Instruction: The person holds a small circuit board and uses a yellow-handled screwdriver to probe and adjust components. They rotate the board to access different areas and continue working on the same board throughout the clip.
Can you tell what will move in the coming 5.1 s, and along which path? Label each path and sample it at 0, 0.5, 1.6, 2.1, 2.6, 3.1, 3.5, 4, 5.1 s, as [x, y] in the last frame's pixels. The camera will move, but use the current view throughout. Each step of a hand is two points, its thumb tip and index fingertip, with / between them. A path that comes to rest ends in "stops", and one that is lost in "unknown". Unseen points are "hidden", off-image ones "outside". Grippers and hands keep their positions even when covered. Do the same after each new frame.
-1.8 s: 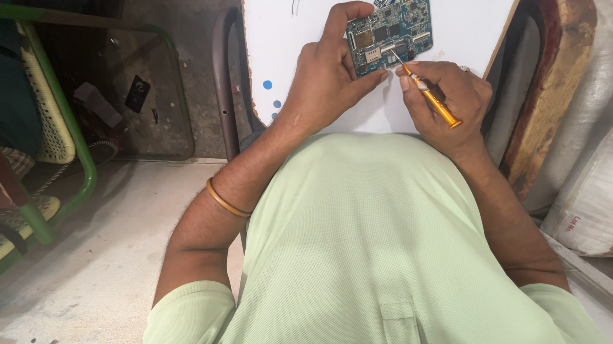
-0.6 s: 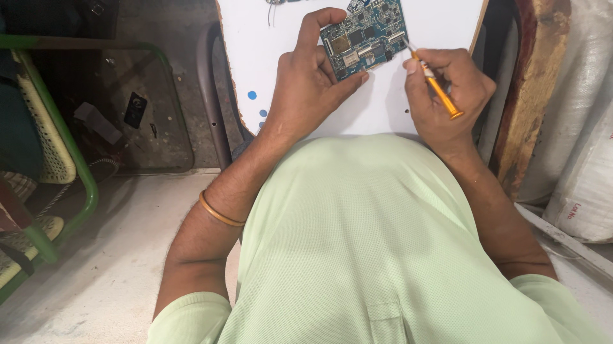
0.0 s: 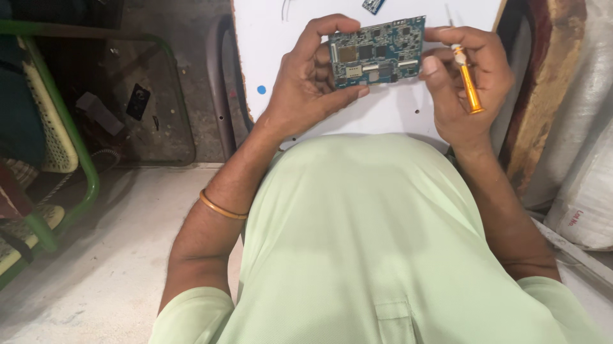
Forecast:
small teal circuit board: [376, 53] [381, 56] [383, 53] [386, 55] [388, 54] [395, 58] [355, 37] [347, 33] [343, 34]
yellow-handled screwdriver: [465, 71] [455, 82] [460, 80] [463, 79] [467, 74] [473, 58] [459, 53] [401, 105] [405, 94]
left hand: [366, 87]/[352, 27] [366, 88]/[355, 29] [366, 86]/[355, 25] [340, 52]/[354, 22] [329, 51]/[354, 28] [351, 66]/[362, 59] [342, 43]/[345, 26] [326, 29]/[336, 35] [327, 37]/[333, 34]
right hand: [434, 60]/[445, 44] [417, 66]/[435, 53] [421, 60]/[440, 52] [424, 59]/[444, 54] [431, 55]/[450, 51] [436, 36]/[454, 31] [434, 28]/[437, 15] [377, 91]/[394, 82] [377, 78]/[390, 75]

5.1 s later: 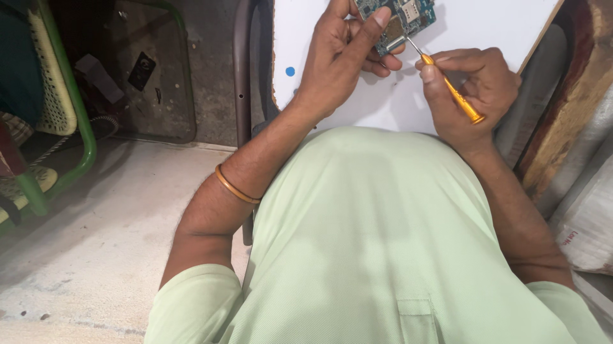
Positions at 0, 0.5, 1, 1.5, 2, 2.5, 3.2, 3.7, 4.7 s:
small teal circuit board: [395, 16] [395, 18] [395, 16] [399, 18] [421, 24] stops
yellow-handled screwdriver: [450, 87] [433, 95] [430, 96] [425, 109] [478, 77] stops
left hand: [379, 17]/[382, 15] [377, 14]/[381, 17] [378, 14]/[377, 21] [383, 18]/[383, 16] [399, 27]/[408, 20] [387, 19]/[409, 4] stops
right hand: [423, 66]/[437, 65] [414, 78]/[426, 70] [408, 83]/[408, 78] [408, 94]/[411, 94] [453, 49]/[475, 44] [453, 50]/[470, 47] stops

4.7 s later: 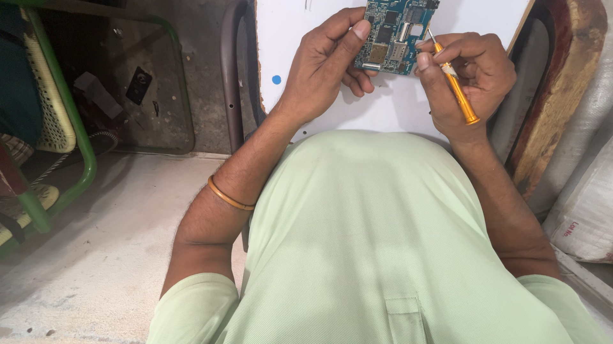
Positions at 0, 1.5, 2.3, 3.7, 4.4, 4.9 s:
yellow-handled screwdriver: [454, 81] [454, 82] [453, 81] [465, 79] stops
left hand: [359, 31]/[382, 15] [360, 30]/[381, 12] [360, 31]/[381, 13] [368, 41]/[370, 3] [366, 43]/outside [364, 45]/outside
right hand: [428, 54]/[441, 54] [429, 56]/[442, 55] [429, 55]/[442, 54] [436, 49]/[458, 48] stops

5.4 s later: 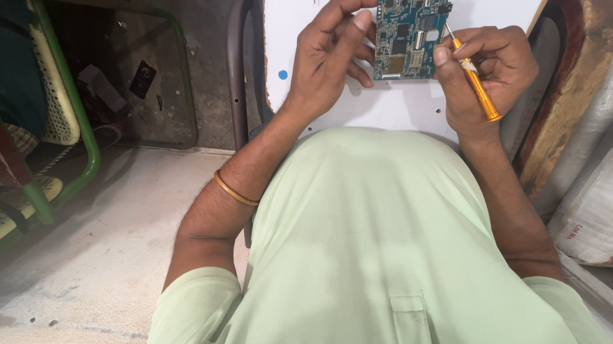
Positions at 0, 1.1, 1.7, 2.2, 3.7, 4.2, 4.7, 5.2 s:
small teal circuit board: [409, 34] [401, 42] [402, 41] [401, 37] [414, 57] [404, 85] stops
yellow-handled screwdriver: [474, 78] [469, 79] [468, 80] [466, 77] [473, 90] [540, 22] [534, 5] [520, 12]
left hand: [359, 25]/[376, 1] [357, 20]/[375, 18] [359, 21]/[377, 10] [355, 20]/[376, 6] [317, 22]/[309, 28] [315, 35]/[316, 21] [385, 44]/[375, 19] [397, 21]/[388, 3]
right hand: [444, 51]/[466, 49] [438, 52]/[456, 52] [437, 52]/[456, 50] [436, 50]/[455, 48] [454, 62]/[463, 65] outside outside outside

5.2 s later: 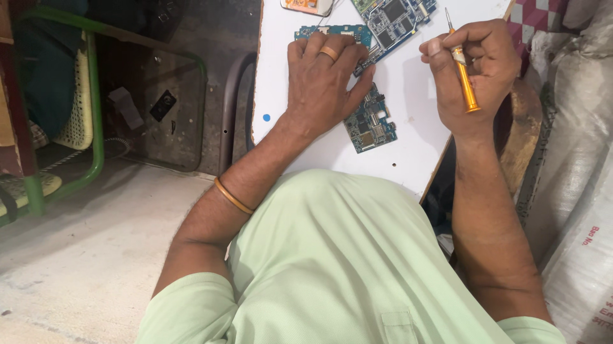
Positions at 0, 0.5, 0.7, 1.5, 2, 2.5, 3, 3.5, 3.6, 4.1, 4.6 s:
small teal circuit board: [369, 120] [369, 120] [369, 120] [369, 120] [369, 120] [369, 120] [365, 134] [361, 84] stops
yellow-handled screwdriver: [462, 71] [455, 69] [455, 70] [469, 72] [473, 69] [450, 74] [482, 71] [479, 73] [481, 76] [494, 70] [491, 75]
large dark blue circuit board with wire: [391, 19] [391, 19] [384, 14] [406, 33] [402, 33] [382, 49] [413, 49] [413, 49] [414, 50] [436, 64] [434, 68]
left hand: [371, 68]/[363, 52] [373, 70]/[357, 43] [373, 65]/[360, 48] [409, 110]/[407, 83] [338, 78]/[331, 55] [340, 78]/[332, 54] [359, 155]/[354, 118] [355, 128]/[345, 65] [348, 140]/[333, 61] [319, 101]/[312, 78] [344, 134]/[325, 64]
right hand: [435, 42]/[455, 40] [430, 41]/[443, 47] [428, 42]/[441, 48] [436, 46]/[457, 50] [435, 43]/[460, 46] [417, 52]/[436, 56] [447, 40]/[471, 35] [446, 41]/[458, 47] [449, 44]/[463, 52] [461, 41]/[461, 40] [462, 42]/[468, 63]

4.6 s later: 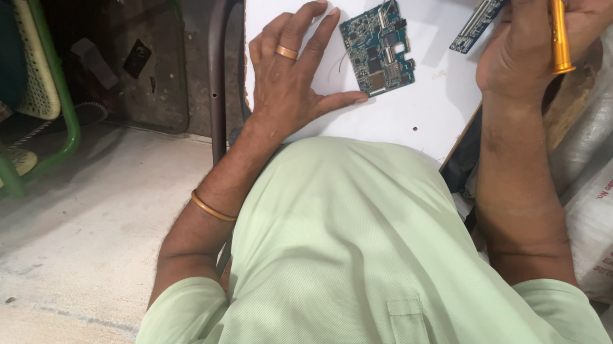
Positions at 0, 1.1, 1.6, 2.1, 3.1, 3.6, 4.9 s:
small teal circuit board: [377, 49] [389, 92] [381, 63] [379, 79] [394, 68] [395, 63] [387, 39]
yellow-handled screwdriver: [558, 25] hidden [561, 20] [550, 22] [496, 49] stops
large dark blue circuit board with wire: [482, 19] hidden [484, 15] [474, 17] outside stops
left hand: [358, 106]/[334, 20] [367, 85]/[407, 51] [360, 82]/[367, 63] [370, 86]/[369, 79] [382, 80]/[388, 62] [381, 76]/[380, 62] [372, 67]/[354, 16]

